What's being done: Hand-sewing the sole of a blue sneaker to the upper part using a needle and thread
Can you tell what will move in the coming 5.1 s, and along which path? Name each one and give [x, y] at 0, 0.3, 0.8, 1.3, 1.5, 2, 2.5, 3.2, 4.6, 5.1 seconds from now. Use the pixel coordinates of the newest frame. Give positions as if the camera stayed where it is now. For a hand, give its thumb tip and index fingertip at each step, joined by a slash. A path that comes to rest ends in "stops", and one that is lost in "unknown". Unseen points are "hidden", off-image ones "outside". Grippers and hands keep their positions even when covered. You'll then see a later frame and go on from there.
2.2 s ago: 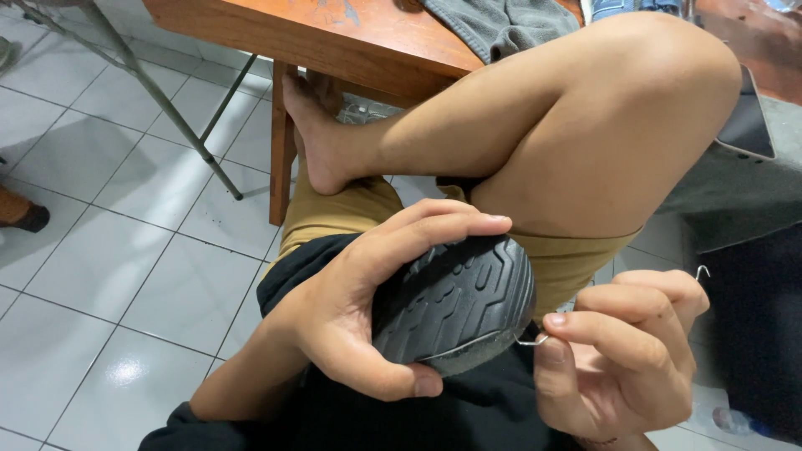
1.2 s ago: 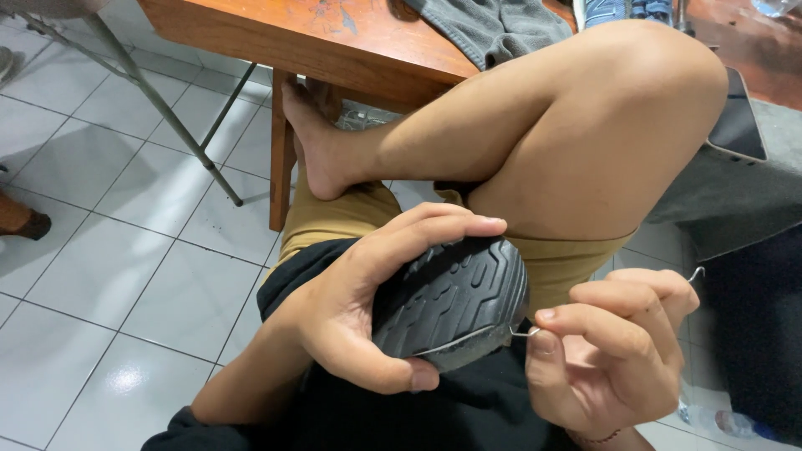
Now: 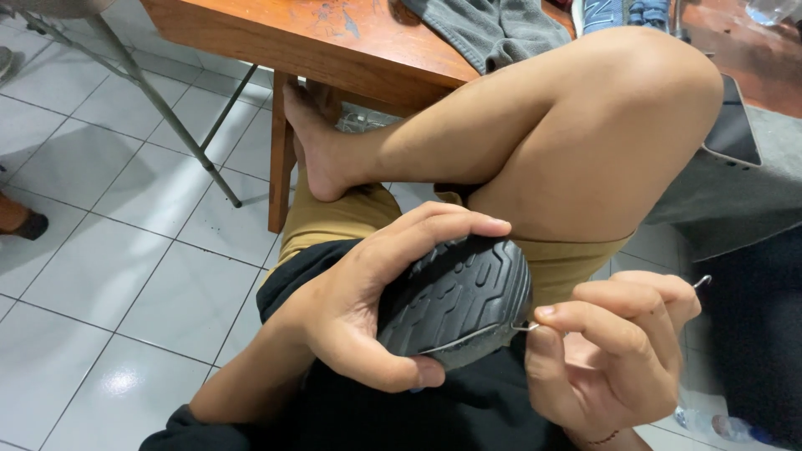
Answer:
left hand: [441, 376]/[499, 229] [443, 378]/[498, 228] [441, 367]/[496, 229] [449, 378]/[505, 236] [446, 374]/[502, 230] [444, 374]/[500, 228] [442, 371]/[499, 229] [439, 362]/[494, 225] [434, 358]/[496, 227] [445, 367]/[502, 232]
right hand: [544, 324]/[553, 311] [553, 329]/[559, 319] [546, 322]/[551, 310] [556, 328]/[560, 319] [556, 330]/[561, 321] [556, 325]/[558, 319] [552, 324]/[557, 315] [550, 323]/[557, 317] [541, 311]/[547, 305] [556, 332]/[568, 320]

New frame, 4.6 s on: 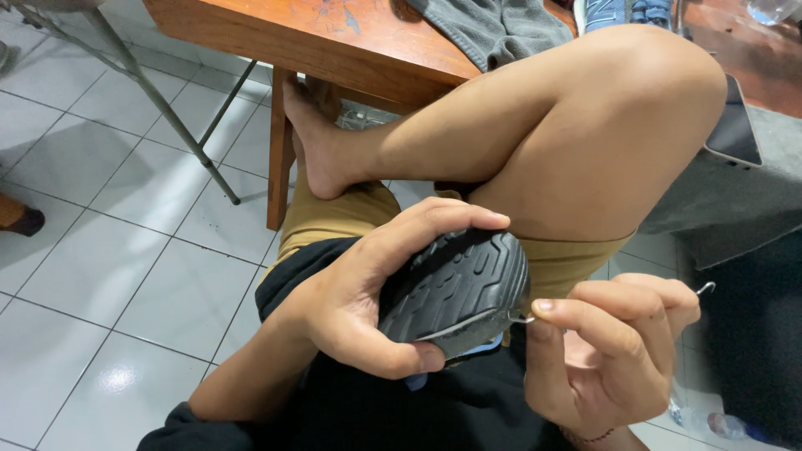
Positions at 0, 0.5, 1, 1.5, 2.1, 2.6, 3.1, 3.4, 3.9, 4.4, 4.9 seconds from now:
double-ended metal hook needle: [529, 319] [545, 335] [536, 326] [535, 332] [537, 327] [541, 327] [538, 328] [536, 321] [536, 316] [532, 312] [534, 320]
left hand: [435, 356]/[499, 225] [446, 365]/[505, 229] [444, 363]/[501, 222] [446, 365]/[502, 226] [452, 370]/[507, 234] [446, 363]/[502, 226] [444, 365]/[502, 227] [441, 358]/[498, 222] [441, 354]/[500, 220] [439, 348]/[497, 220] [441, 358]/[497, 218]
right hand: [543, 310]/[549, 303] [558, 331]/[569, 318] [540, 323]/[556, 311] [539, 327]/[554, 315] [546, 322]/[556, 314] [549, 322]/[559, 314] [542, 325]/[556, 314] [531, 320]/[552, 308] [529, 315]/[556, 305] [529, 309]/[554, 302] [534, 315]/[558, 312]

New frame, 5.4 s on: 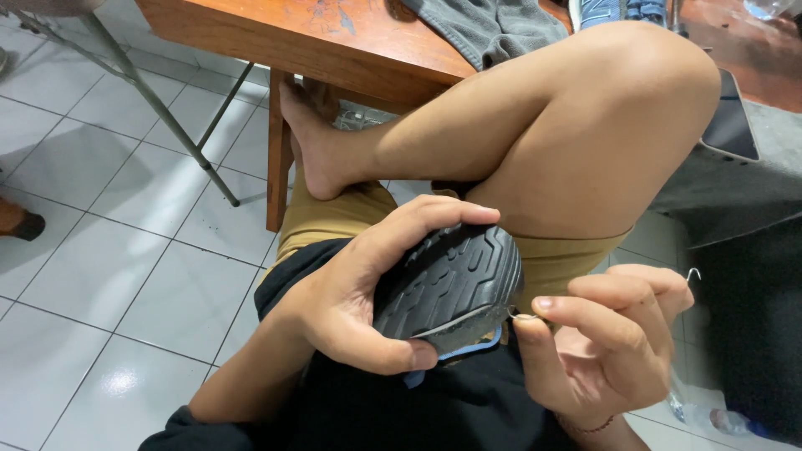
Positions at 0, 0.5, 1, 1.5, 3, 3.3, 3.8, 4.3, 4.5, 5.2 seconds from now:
double-ended metal hook needle: [529, 317] [526, 317] [523, 316] [533, 326] [525, 326] [519, 335] [530, 330] [524, 316] [522, 314] [516, 304]
left hand: [432, 354]/[489, 217] [433, 354]/[489, 221] [434, 357]/[495, 224] [433, 364]/[494, 225] [433, 358]/[490, 225] [442, 361]/[501, 235] [436, 361]/[497, 227] [434, 350]/[493, 222] stops
right hand: [527, 313]/[549, 306] [525, 316]/[545, 307] [527, 312]/[547, 309] [534, 323]/[556, 313] [526, 323]/[543, 314] [515, 335]/[536, 322] [529, 329]/[546, 317] [524, 314]/[539, 304] [517, 310]/[537, 303] [516, 303]/[537, 300]

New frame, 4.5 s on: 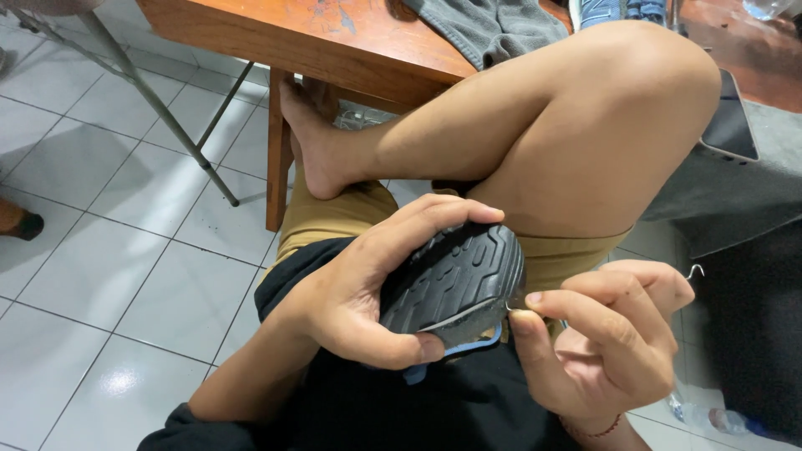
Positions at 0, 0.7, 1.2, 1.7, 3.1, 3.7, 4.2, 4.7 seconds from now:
right hand: [519, 308]/[538, 302] [518, 302]/[539, 298] [546, 305]/[561, 300] [531, 309]/[544, 297] [524, 309]/[535, 295] [528, 319]/[544, 307] [526, 311]/[542, 303] [526, 307]/[537, 297]

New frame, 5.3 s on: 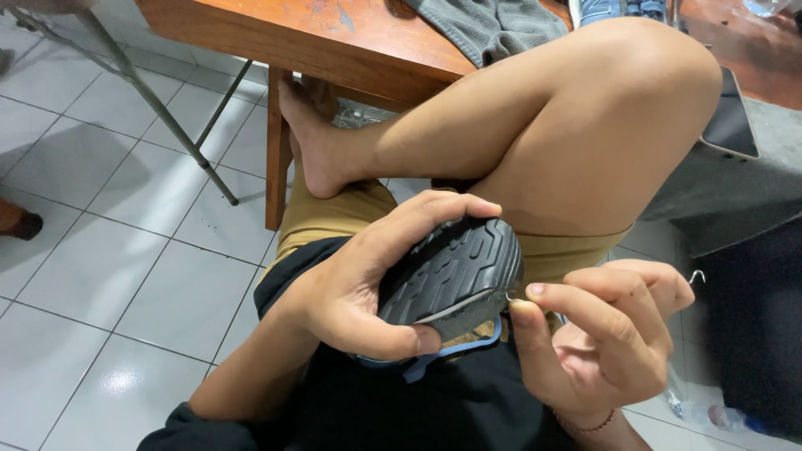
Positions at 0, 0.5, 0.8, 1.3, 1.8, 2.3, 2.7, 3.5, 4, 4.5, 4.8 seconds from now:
double-ended metal hook needle: [521, 299] [521, 304] [526, 318] stops
left hand: [431, 338]/[488, 212] [431, 339]/[492, 214] [433, 349]/[494, 220] [436, 353]/[494, 217] [442, 354]/[493, 217] stops
right hand: [521, 302]/[540, 293] [524, 300]/[544, 298] [531, 313]/[548, 312] [537, 308]/[553, 298] [534, 313]/[549, 297] stops

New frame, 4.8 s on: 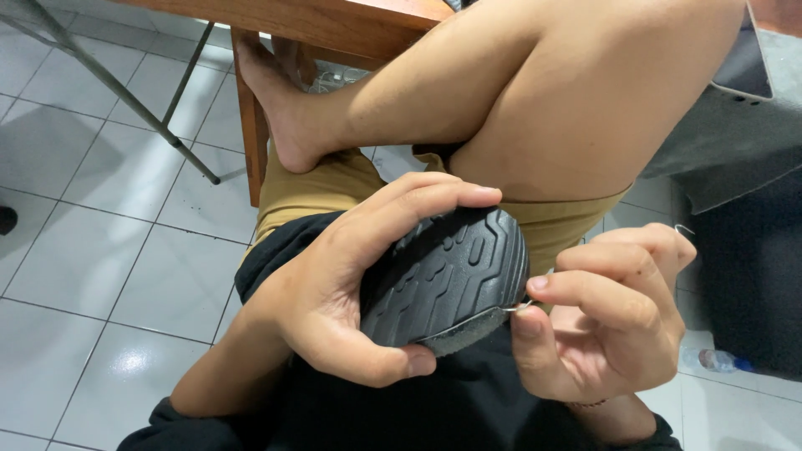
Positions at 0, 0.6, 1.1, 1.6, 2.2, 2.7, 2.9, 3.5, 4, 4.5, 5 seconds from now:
blue sneaker with black sole: [444, 282] [445, 283] [440, 285] [438, 286] [439, 289] [439, 287] [438, 287] [436, 284] [433, 288] [441, 296] [702, 218]
double-ended metal hook needle: [524, 306] [526, 304] [532, 312] [533, 312] [535, 318] [536, 314] [535, 313] [538, 301] [538, 307] [542, 315] outside
left hand: [429, 358]/[486, 196] [429, 358]/[487, 196] [425, 360]/[484, 197] [425, 361]/[484, 201] [426, 366]/[484, 204] [425, 362]/[483, 200] [426, 363]/[482, 201] [421, 357]/[479, 198] [421, 362]/[476, 200] [429, 373]/[488, 210] [751, 271]/[787, 59]
right hand: [528, 308]/[546, 281] [530, 308]/[547, 281] [538, 312]/[560, 284] [536, 310]/[560, 286] [532, 319]/[559, 288] [530, 314]/[564, 286] [529, 314]/[563, 285] [528, 303]/[565, 282] [531, 308]/[562, 287] [539, 318]/[569, 293] outside

